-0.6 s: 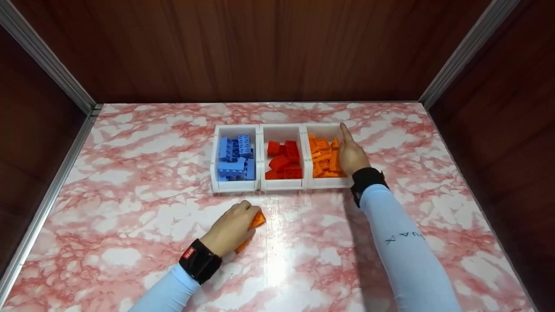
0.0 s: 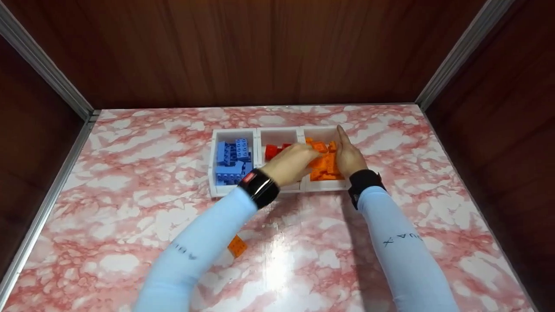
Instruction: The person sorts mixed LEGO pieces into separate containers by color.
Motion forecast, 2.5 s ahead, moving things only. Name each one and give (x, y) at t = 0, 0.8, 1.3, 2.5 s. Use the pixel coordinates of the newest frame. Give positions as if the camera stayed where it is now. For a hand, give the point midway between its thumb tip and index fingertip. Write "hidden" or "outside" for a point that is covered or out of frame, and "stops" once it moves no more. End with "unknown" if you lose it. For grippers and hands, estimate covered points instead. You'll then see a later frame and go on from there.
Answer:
orange LEGO brick: (237, 246) (237, 246) (237, 246) (304, 168)
left hand: (322, 164) (292, 165) (239, 225) (307, 167)

